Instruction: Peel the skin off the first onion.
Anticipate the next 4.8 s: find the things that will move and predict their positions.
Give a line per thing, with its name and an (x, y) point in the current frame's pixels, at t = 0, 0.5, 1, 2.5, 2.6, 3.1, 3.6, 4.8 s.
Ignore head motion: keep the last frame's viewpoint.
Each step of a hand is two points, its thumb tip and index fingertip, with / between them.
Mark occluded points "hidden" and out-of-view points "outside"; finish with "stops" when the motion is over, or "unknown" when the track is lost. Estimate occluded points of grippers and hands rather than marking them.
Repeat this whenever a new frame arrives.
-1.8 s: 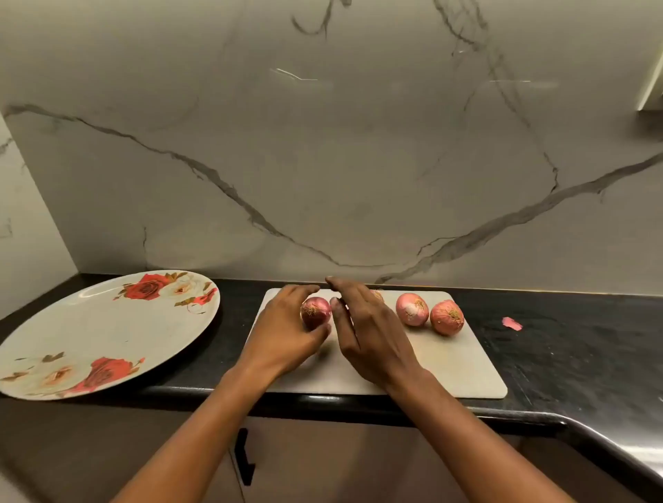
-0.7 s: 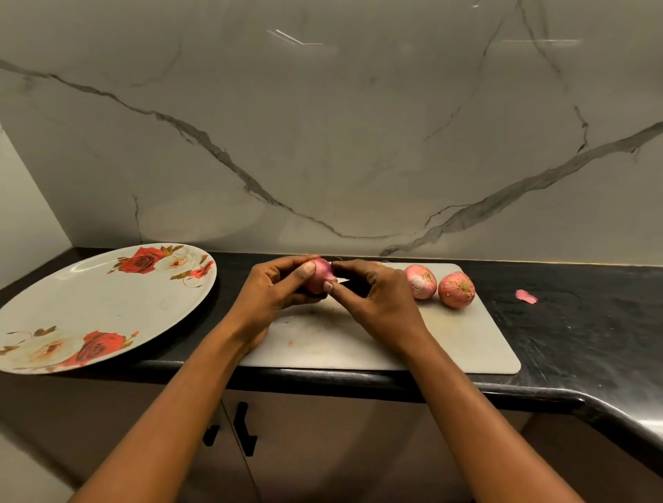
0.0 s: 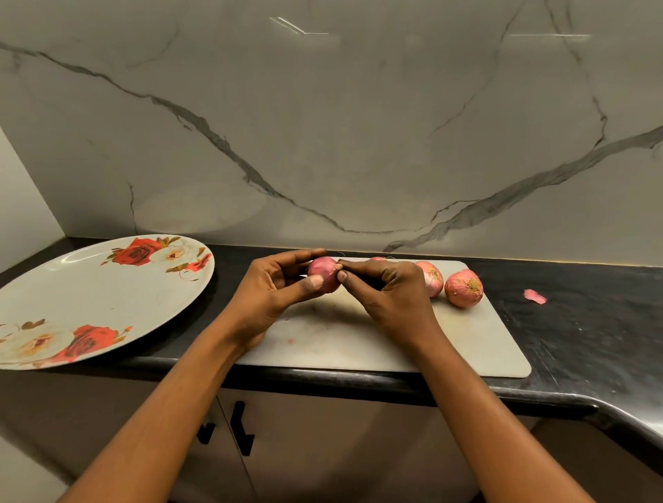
left hand: (319, 285)/(321, 255) (313, 277)/(324, 253) (319, 281)/(330, 254) (324, 291)/(328, 255) (322, 292)/(327, 255) (324, 296)/(331, 258) (322, 297)/(328, 254) (324, 303)/(327, 254)
right hand: (347, 274)/(340, 260) (353, 266)/(345, 267) (344, 272)/(337, 256) (352, 267)/(345, 269) (349, 270)/(340, 263) (344, 273)/(336, 264) (357, 259)/(352, 262) (342, 276)/(335, 267)

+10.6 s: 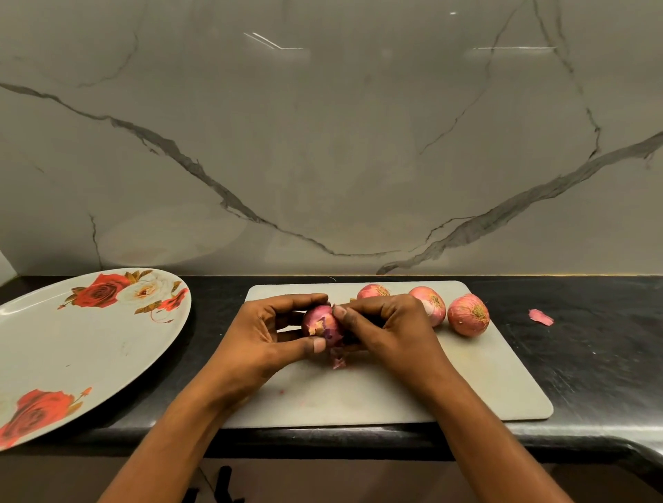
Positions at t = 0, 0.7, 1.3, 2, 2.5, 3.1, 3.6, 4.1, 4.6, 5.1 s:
small red onion: (323, 325) (320, 323) (322, 326) (323, 327) (323, 323) (315, 324) (316, 321) (318, 321) (335, 303) (340, 304)
left hand: (321, 349)/(322, 300) (318, 344)/(318, 294) (317, 345)/(322, 301) (319, 345)/(322, 300) (320, 342)/(320, 298) (321, 345)/(320, 299) (321, 340)/(315, 294) (324, 346)/(314, 300) (314, 334)/(309, 311) (305, 330)/(303, 314)
right hand: (340, 312)/(331, 311) (340, 314)/(333, 310) (341, 320)/(323, 316) (349, 326)/(327, 315) (347, 319)/(334, 299) (336, 320)/(336, 322) (351, 319)/(340, 305) (331, 321)/(327, 296) (349, 298)/(341, 279) (337, 310)/(339, 288)

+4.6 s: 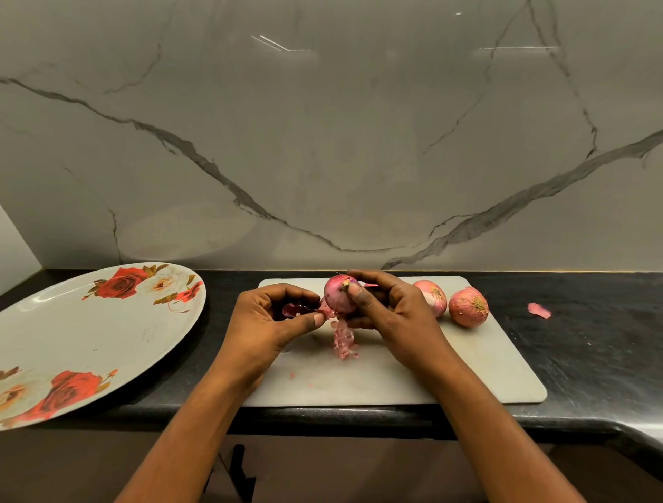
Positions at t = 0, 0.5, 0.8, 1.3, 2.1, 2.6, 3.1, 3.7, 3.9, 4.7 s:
small red onion: (342, 294) (347, 294) (348, 297) (339, 306) (335, 305) (329, 305) (324, 306) stops
left hand: (323, 321)/(318, 301) (314, 319)/(312, 304) (316, 319)/(314, 300) (327, 318)/(330, 284) (323, 320)/(326, 286) (329, 321)/(329, 279) (333, 329)/(325, 284) (338, 333)/(323, 288) (335, 332)/(325, 286) (330, 329)/(322, 284)
right hand: (355, 289)/(348, 272) (344, 300)/(345, 279) (342, 308)/(350, 274) (335, 327)/(339, 281) (352, 312)/(338, 281) (343, 310)/(338, 279) (342, 315)/(345, 299) (347, 305)/(343, 307) (351, 302)/(348, 302) (349, 308)/(343, 304)

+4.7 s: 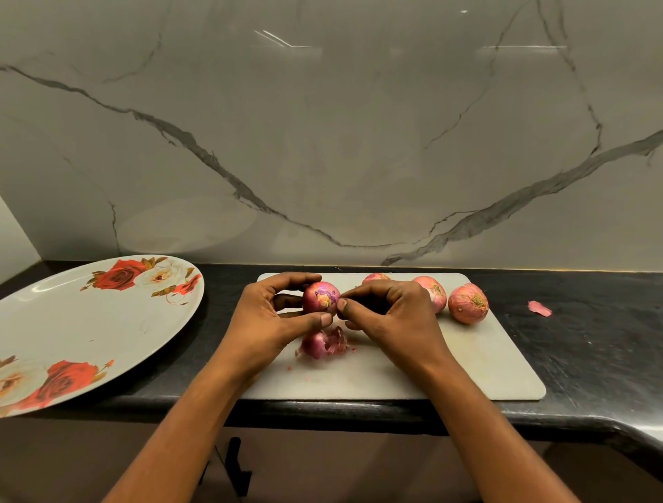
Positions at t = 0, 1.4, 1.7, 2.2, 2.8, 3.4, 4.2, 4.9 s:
small red onion: (321, 300) (316, 288) (319, 289) (330, 303) (328, 298) (328, 298) (325, 297) (318, 286)
left hand: (328, 323)/(321, 278) (314, 303)/(309, 267) (314, 304)/(313, 265) (321, 321)/(329, 277) (319, 317)/(323, 273) (319, 318)/(323, 274) (327, 317)/(326, 271) (308, 292)/(316, 266)
right hand: (347, 302)/(342, 299) (359, 296)/(359, 303) (349, 310)/(349, 305) (347, 298)/(342, 293) (349, 294)/(344, 285) (347, 300)/(345, 287) (355, 290)/(346, 290) (356, 296)/(352, 295)

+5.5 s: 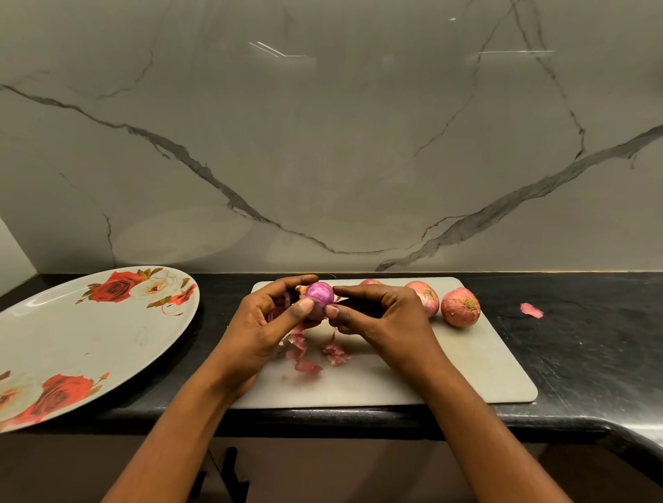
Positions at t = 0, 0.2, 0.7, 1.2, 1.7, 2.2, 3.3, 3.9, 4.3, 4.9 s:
right hand: (334, 312)/(333, 286) (338, 308)/(336, 299) (343, 316)/(339, 309) (339, 307)/(340, 283) (335, 312)/(332, 292) (333, 314)/(334, 290) (330, 313)/(333, 292) (336, 308)/(336, 295) (341, 306)/(337, 304) (343, 304)/(341, 302)

